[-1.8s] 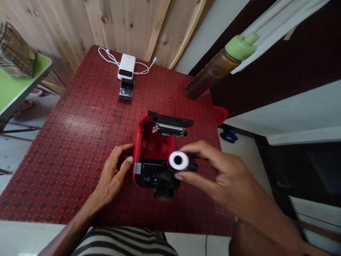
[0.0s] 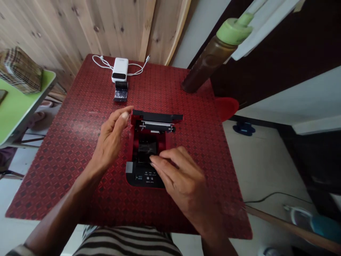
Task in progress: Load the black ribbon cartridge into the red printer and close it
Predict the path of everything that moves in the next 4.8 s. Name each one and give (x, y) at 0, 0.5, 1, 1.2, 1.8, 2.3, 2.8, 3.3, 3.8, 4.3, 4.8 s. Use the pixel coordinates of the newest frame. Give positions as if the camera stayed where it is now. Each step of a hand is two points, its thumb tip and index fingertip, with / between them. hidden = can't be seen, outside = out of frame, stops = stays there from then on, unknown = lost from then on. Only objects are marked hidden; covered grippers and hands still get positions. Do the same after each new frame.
black ribbon roll with white end: (147, 148) hidden hidden hidden hidden (149, 150) (146, 149) (142, 146) (161, 148) (183, 137) (175, 141)
left hand: (126, 113)/(134, 114) (136, 149)/(131, 130) (135, 152)/(132, 131) (130, 152)/(129, 134) (132, 160)/(130, 140) (134, 160)/(131, 139) (123, 154)/(126, 143) stops
right hand: (157, 158)/(149, 160) (159, 168)/(152, 167) (154, 170)/(150, 166) (160, 176)/(158, 165) (164, 187)/(179, 171) (162, 187)/(182, 171) (154, 150)/(147, 150) (148, 140)/(141, 139) (164, 149)/(161, 148) (176, 138)/(183, 137) (171, 147)/(176, 141)

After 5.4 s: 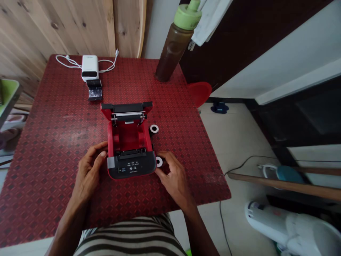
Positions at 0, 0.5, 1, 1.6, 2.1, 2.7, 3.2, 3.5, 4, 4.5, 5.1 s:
black ribbon roll with white end: (158, 162) (164, 171) (127, 140) (129, 142) (127, 143) (126, 142) (128, 146) hidden hidden hidden hidden
left hand: (107, 149)/(109, 143) (108, 151)/(112, 144) (108, 152)/(112, 145) (108, 152)/(113, 146) (105, 150)/(111, 145) (103, 134)/(106, 126) (111, 115)/(112, 118) (117, 146)/(110, 126) (118, 150)/(113, 128) (112, 157)/(110, 137) (114, 157)/(112, 137)
right hand: (154, 164)/(154, 158) (159, 175)/(149, 160) (134, 142)/(127, 140) (133, 139)/(128, 140) (136, 143)/(126, 146) (133, 147)/(131, 155) (142, 159)/(134, 165) (143, 160)/(136, 163) (140, 161)/(134, 161) (153, 170)/(157, 152) (138, 174)/(144, 154)

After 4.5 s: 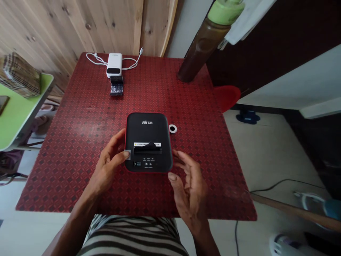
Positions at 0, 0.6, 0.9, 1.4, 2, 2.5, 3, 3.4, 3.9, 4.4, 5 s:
black ribbon roll with white end: (173, 129) (173, 129) (173, 129) (173, 129) (173, 129) (173, 129) (173, 129) (173, 129) (173, 130) (210, 134) (162, 140)
black ribbon roll with white end: hidden hidden hidden (146, 139) (142, 139) (143, 133) (188, 152) (175, 154) (176, 155) (176, 155) hidden
left hand: (129, 149)/(128, 130) (131, 150)/(130, 131) (131, 149)/(130, 130) (129, 149)/(129, 131) (120, 144)/(126, 134) (121, 143)/(127, 136) (123, 143)/(126, 135) (122, 142)/(124, 136) (124, 140)/(125, 135) (125, 141)/(127, 136) (124, 143)/(128, 138)
right hand: (169, 170)/(174, 152) (151, 171)/(160, 152) (153, 171)/(160, 153) (160, 172)/(163, 152) (144, 135)/(136, 137) (147, 134)/(141, 134) (184, 155)/(184, 149) (178, 164)/(172, 147) (170, 136)/(171, 129) (198, 143)/(198, 132) (153, 152)/(159, 141)

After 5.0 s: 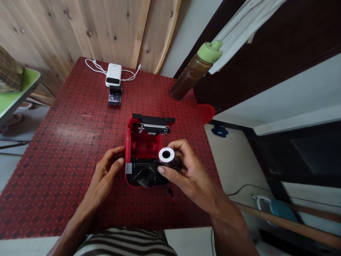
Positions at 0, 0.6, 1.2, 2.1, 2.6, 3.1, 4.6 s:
black ribbon roll with white end: (168, 157) (143, 147) (142, 146) (146, 151) hidden hidden (145, 149)
left hand: (125, 156)/(126, 149) (124, 156)/(127, 149) (125, 155)/(126, 149) (130, 120)/(133, 115) (136, 152)/(126, 135) (137, 152)/(130, 136) (131, 159)/(129, 145)
right hand: (156, 167)/(161, 156) (146, 150)/(141, 148) (146, 147)/(137, 146) (161, 164)/(149, 165) (160, 170)/(152, 169) (158, 171)/(151, 168) (151, 179)/(181, 160)

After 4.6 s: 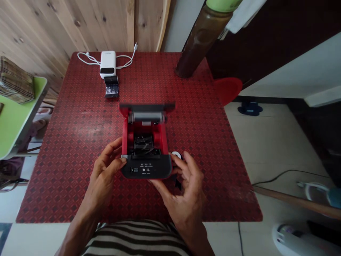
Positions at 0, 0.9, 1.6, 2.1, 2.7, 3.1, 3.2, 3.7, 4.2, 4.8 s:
black ribbon roll with white end: (143, 142) (140, 139) (138, 136) (196, 119) (171, 125) stops
black ribbon roll with white end: (176, 156) (176, 156) (176, 156) (176, 156) (176, 156) (176, 156) (176, 156) (188, 155) (150, 143) (141, 140)
left hand: (127, 154)/(127, 139) (116, 152)/(124, 142) (120, 152)/(124, 141) (120, 151)/(124, 141) (118, 151)/(122, 144) (119, 151)/(122, 144) stops
right hand: (152, 174)/(184, 151) (142, 138)/(135, 140) (141, 135)/(138, 139) (183, 123)/(191, 113) (162, 128)/(169, 126) (183, 145)/(179, 138) (185, 157)/(180, 150) (180, 158)/(177, 149) (158, 147)/(151, 139) (146, 137)/(140, 139)

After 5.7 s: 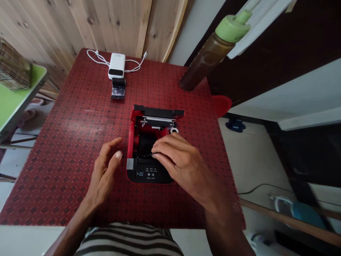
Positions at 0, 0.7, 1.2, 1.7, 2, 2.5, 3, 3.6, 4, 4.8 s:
black ribbon roll with white end: (147, 144) hidden hidden hidden hidden hidden hidden (150, 146) (142, 144) (199, 154)
left hand: (121, 148)/(122, 139) (138, 138)/(129, 124) (139, 147)/(136, 131) (128, 155)/(129, 137) (130, 158)/(129, 139) (131, 158)/(129, 139) (133, 155)/(131, 138) (124, 154)/(128, 139) (119, 150)/(127, 142) (120, 150)/(127, 142)
right hand: (154, 150)/(150, 159) (166, 166)/(157, 165) (158, 167)/(156, 166) (164, 179)/(182, 157) (155, 182)/(169, 161) (154, 179)/(168, 159) (154, 179)/(168, 161) (179, 163)/(174, 148) (146, 138)/(141, 141) (187, 158)/(191, 149)

